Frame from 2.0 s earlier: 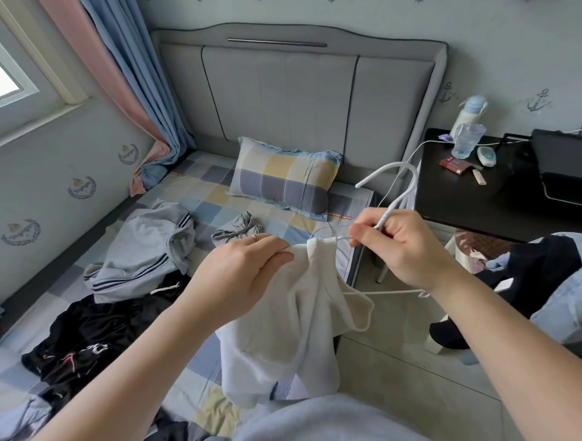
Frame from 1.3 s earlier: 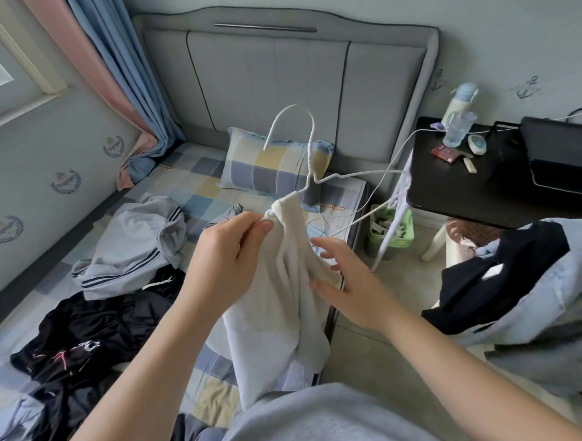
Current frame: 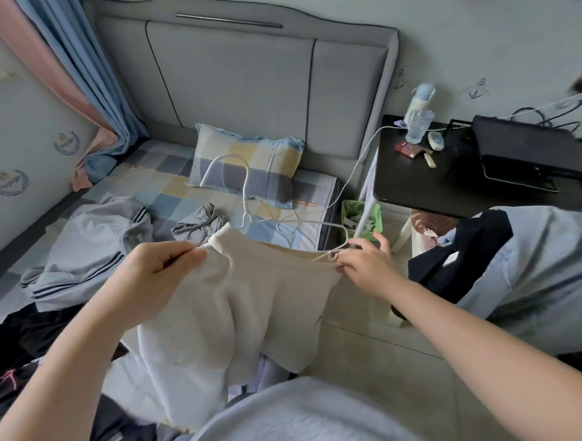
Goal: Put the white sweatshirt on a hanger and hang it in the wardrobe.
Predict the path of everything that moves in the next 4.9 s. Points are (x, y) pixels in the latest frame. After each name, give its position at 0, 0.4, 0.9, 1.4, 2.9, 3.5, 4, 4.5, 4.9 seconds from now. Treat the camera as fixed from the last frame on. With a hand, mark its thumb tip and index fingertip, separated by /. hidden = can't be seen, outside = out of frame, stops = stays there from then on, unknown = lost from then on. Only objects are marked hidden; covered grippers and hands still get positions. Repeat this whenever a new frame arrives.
white sweatshirt: (232, 323) (246, 309) (280, 303) (304, 308) (303, 318) (296, 305) (279, 296) (272, 295) (275, 311)
white wire hanger: (247, 218) (280, 230) (308, 223) (341, 223) (359, 244) (356, 214) (356, 229) (349, 227) (330, 230)
left hand: (201, 251)/(203, 264) (227, 259)/(212, 278) (237, 236)/(244, 239) (221, 218)/(232, 224) (228, 239)/(232, 244) (234, 226)/(234, 224) (186, 216)/(210, 207) (185, 223)/(182, 219) (252, 222)/(256, 231)
right hand: (340, 262)/(338, 270) (313, 231)/(303, 234) (289, 224)/(281, 232) (321, 221)/(327, 248) (341, 241)/(346, 262) (327, 210)/(340, 234) (334, 227)/(344, 248) (328, 222)/(329, 240) (308, 229)/(312, 246)

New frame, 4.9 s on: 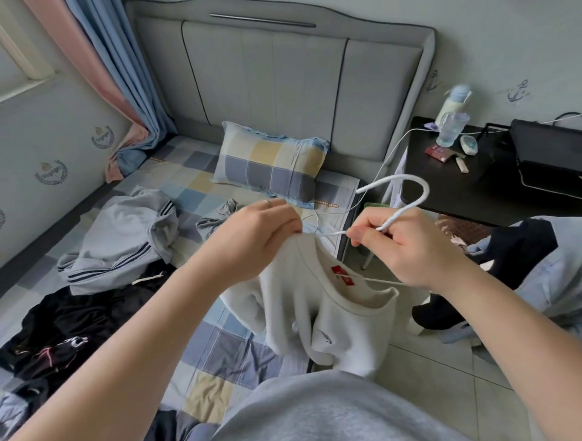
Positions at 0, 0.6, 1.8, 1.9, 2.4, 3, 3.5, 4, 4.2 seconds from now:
white sweatshirt: (314, 309) (286, 306) (271, 296) (273, 295) (269, 292) (276, 287) (317, 276) (313, 281) (305, 273)
white wire hanger: (375, 231) (360, 198) (339, 153) (338, 153) (305, 178) (298, 212) (340, 197) (302, 179) (314, 186)
left hand: (295, 219)/(296, 229) (283, 222)/(262, 235) (267, 203)/(269, 215) (267, 202)/(271, 214) (232, 214)/(235, 218) (223, 231)/(229, 230) (252, 214)/(256, 210) (226, 210)/(223, 211) (228, 209)/(227, 210)
right hand: (352, 229)/(354, 247) (367, 214)/(377, 190) (297, 288)/(299, 260) (292, 279)/(295, 269) (350, 283)/(357, 287) (380, 233)/(388, 236) (343, 214)/(359, 201) (387, 187)/(377, 196) (396, 168)/(380, 178)

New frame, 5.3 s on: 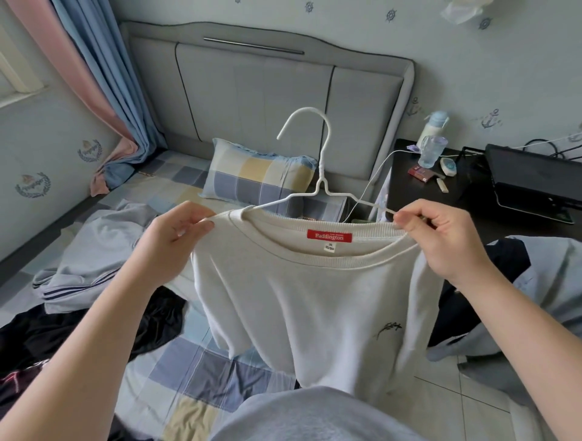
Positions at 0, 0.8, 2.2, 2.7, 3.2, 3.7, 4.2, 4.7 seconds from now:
white sweatshirt: (314, 305) (302, 295) (320, 302) (305, 295) (294, 286) (396, 301) outside outside
white wire hanger: (322, 188) (341, 185) (368, 202) (335, 189) (327, 173) (467, 200) outside outside
left hand: (209, 222)/(216, 219) (225, 207)/(235, 206) (246, 221)/(255, 215) (221, 210)/(223, 217) (215, 195)/(223, 199) (342, 196)/(342, 204) outside outside
right hand: (396, 214)/(391, 226) (366, 205)/(361, 228) (365, 205)/(362, 223) (401, 250)/(391, 241) (409, 249)/(415, 241) (555, 272)/(545, 268) outside unknown

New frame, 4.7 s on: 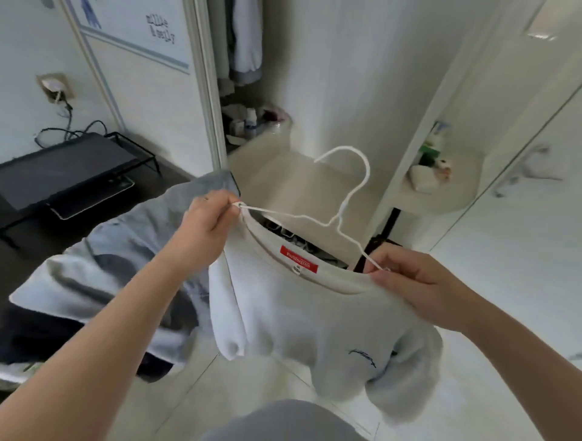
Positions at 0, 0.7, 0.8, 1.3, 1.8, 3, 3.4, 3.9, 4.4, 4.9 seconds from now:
white sweatshirt: (314, 323) (336, 154) (332, 126) outside outside outside outside outside outside outside
white wire hanger: (336, 221) outside outside outside outside outside outside outside outside outside
left hand: (234, 204)/(239, 215) (317, 33)/(329, 29) (312, 4)/(318, 7) outside outside outside outside outside outside outside
right hand: (371, 272)/(362, 278) (367, 23)/(363, 24) outside outside outside outside outside outside outside outside

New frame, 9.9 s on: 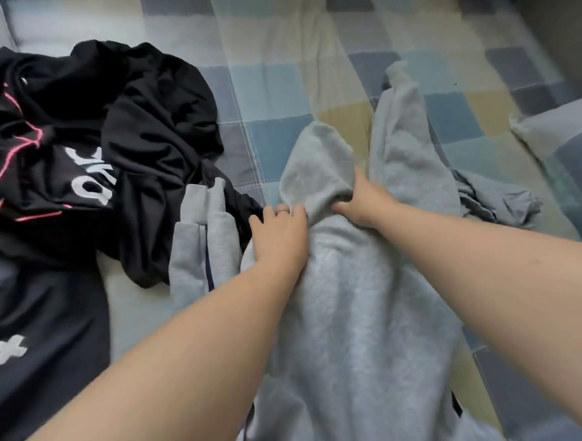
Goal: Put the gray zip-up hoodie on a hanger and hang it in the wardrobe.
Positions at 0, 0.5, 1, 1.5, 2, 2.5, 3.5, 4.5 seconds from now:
gray zip-up hoodie with navy stripes: (355, 282) (352, 358) (375, 425) (362, 412) hidden hidden hidden hidden
left hand: (287, 232)/(291, 213) (314, 435)/(328, 414) outside outside unknown
right hand: (332, 204)/(353, 173) (425, 376)/(413, 370) outside outside unknown

